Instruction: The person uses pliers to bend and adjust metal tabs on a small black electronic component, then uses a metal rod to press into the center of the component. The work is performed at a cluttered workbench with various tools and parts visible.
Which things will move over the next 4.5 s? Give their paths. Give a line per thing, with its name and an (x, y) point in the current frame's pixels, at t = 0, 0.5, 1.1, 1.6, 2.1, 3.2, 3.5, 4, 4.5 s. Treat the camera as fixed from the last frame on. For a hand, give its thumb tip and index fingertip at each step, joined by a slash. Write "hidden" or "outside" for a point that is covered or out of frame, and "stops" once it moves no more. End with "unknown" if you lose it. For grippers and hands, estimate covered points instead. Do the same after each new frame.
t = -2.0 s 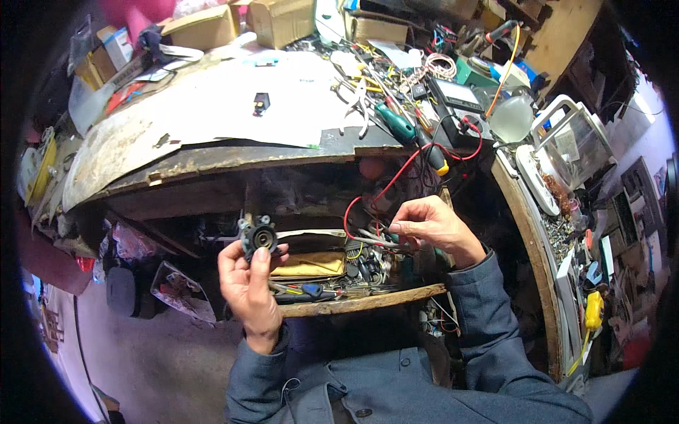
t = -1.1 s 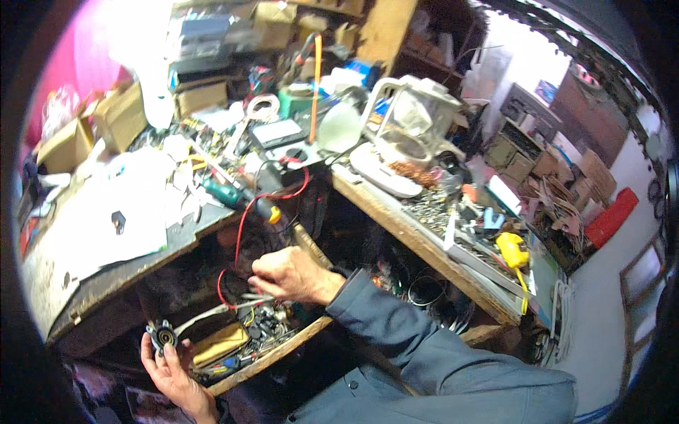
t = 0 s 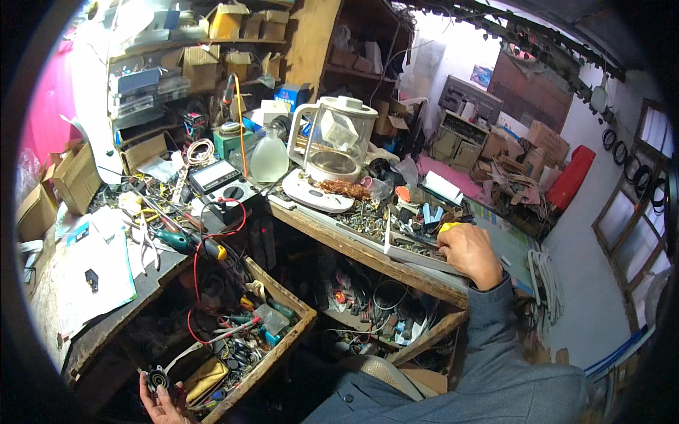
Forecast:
round black kettle connector: (158, 379) (164, 372) outside outside outside outside stops
left hand: (160, 386)/(147, 370) (178, 381)/(152, 365) outside outside/(186, 423) outside stops
right hand: (444, 247)/(445, 245) (312, 260)/(311, 242) (184, 402)/(181, 393) (183, 405)/(181, 395) (188, 414)/(182, 401) (192, 419)/(190, 414) (190, 413)/(191, 407) (194, 417)/(190, 408) (188, 419)/(187, 414)

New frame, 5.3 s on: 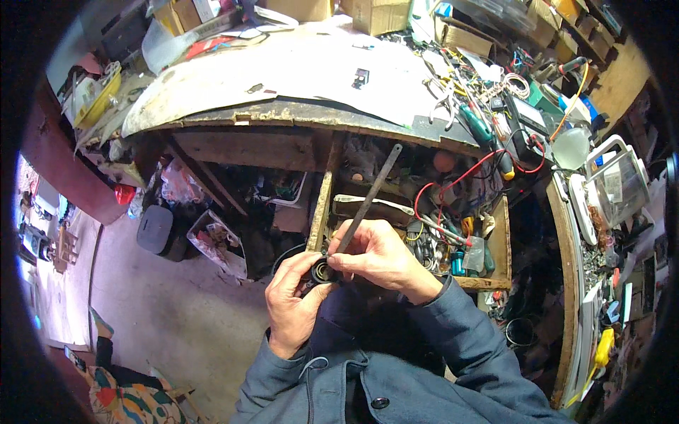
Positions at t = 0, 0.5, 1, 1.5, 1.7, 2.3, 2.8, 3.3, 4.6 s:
thin metal hacksaw blade: (365, 207) (394, 221) (376, 203) (352, 183) (356, 192) (349, 191) (354, 194) (350, 185) (380, 204)
right hand: (331, 260)/(333, 252) (344, 253)/(348, 247) (335, 245)/(337, 240) (326, 245)/(327, 239) (326, 243)/(327, 237) (324, 249)/(327, 248) (330, 250)/(330, 246) (333, 234)/(336, 241) (337, 242)/(340, 243)

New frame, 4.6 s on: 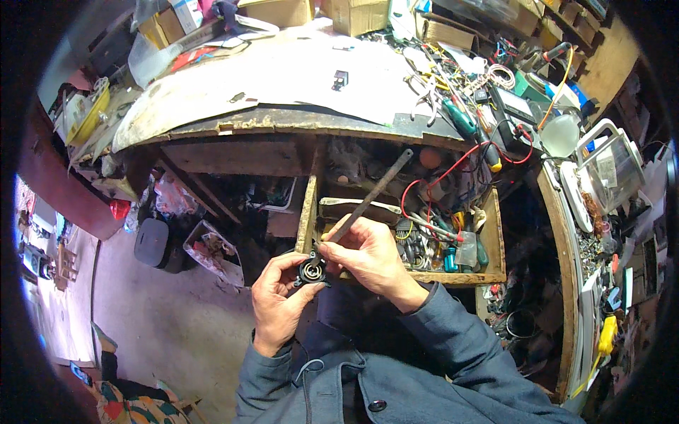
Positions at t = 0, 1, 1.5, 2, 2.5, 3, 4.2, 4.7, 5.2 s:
thin metal hacksaw blade: (364, 205) (348, 193) (350, 200) (342, 189) (337, 188) (341, 189) (356, 196) (354, 200) (358, 205)
left hand: (322, 285)/(305, 256) (319, 284)/(309, 254) (321, 288)/(309, 259) (309, 286)/(307, 254) (307, 282)/(309, 250) (306, 283)/(306, 250) (312, 284)/(301, 257) (314, 288)/(302, 259) (317, 289)/(302, 261)

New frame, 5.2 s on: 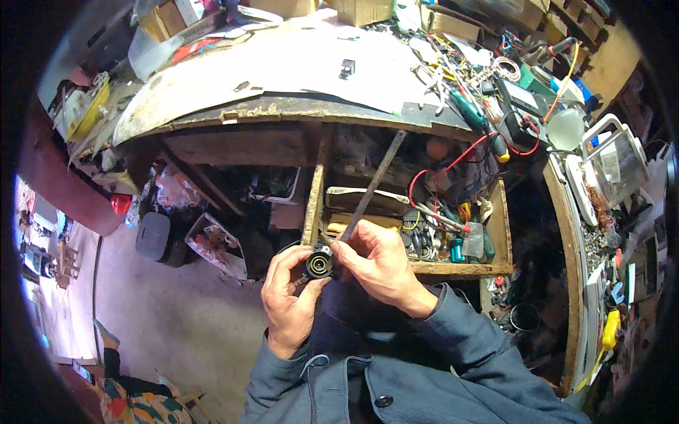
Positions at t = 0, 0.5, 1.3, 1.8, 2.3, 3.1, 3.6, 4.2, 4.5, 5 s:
left hand: (325, 281)/(310, 252) (331, 280)/(307, 255) (329, 268)/(309, 244) (329, 275)/(305, 252) (333, 272)/(307, 250) (322, 277)/(316, 248) (324, 278)/(315, 252) (327, 281)/(313, 257) (326, 282)/(311, 259) (328, 276)/(310, 253)
right hand: (335, 244)/(337, 244) (335, 246)/(339, 247) (336, 229)/(338, 229) (335, 246)/(336, 244) (339, 240)/(341, 241) (340, 237)/(342, 238) (344, 232)/(345, 234) (341, 242)/(344, 244) (342, 246)/(343, 249) (340, 235)/(343, 235)

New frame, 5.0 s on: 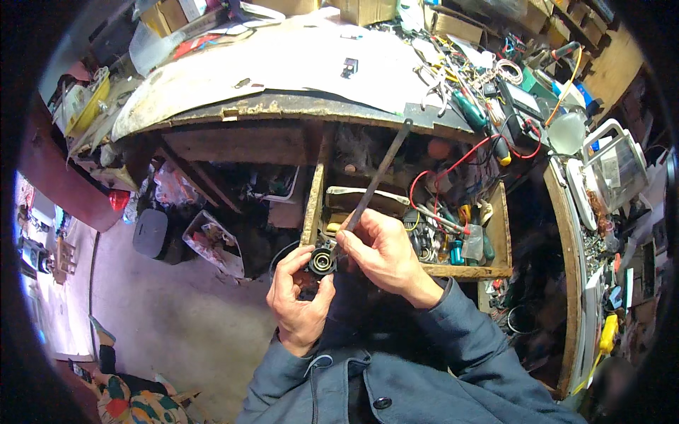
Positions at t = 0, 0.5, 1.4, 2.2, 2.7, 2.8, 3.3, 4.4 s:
thin metal hacksaw blade: (373, 185) (376, 190) (374, 195) (384, 196) (378, 194) (377, 190) (387, 197) (375, 191)

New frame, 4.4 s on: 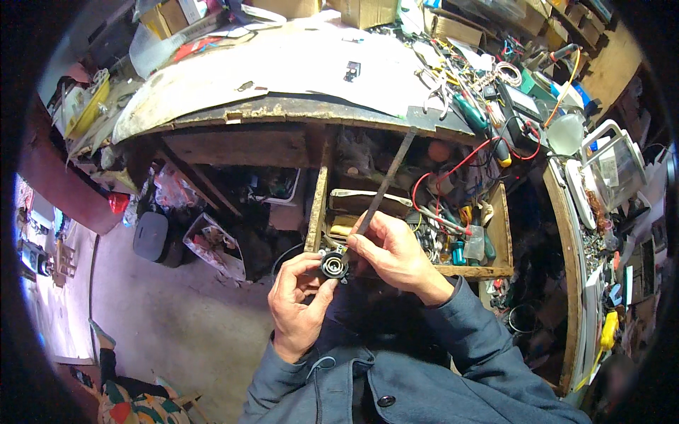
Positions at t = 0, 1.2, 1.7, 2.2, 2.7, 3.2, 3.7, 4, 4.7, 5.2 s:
round black kettle connector: (334, 265) (327, 260) (327, 263) (330, 268) (332, 265) (332, 264) (334, 265) (334, 266) (345, 278) (334, 269)
thin metal hacksaw blade: (380, 193) (377, 193) (379, 193) (380, 202) (392, 200) (390, 205) (392, 199) (385, 196) (349, 196) (402, 202)
left hand: (335, 284)/(319, 256) (338, 273)/(312, 254) (331, 280)/(319, 247) (338, 280)/(321, 257) (341, 280)/(321, 250) (339, 280)/(323, 253) (341, 281)/(321, 248) (340, 283)/(320, 251) (344, 294)/(335, 261) (340, 285)/(321, 254)
right hand: (351, 239)/(354, 241) (341, 242)/(344, 244) (345, 240)/(348, 241) (346, 248)/(347, 252) (349, 239)/(350, 243) (345, 250)/(346, 251) (346, 237)/(345, 238) (344, 238)/(343, 239) (341, 261)/(338, 257) (358, 237)/(360, 233)

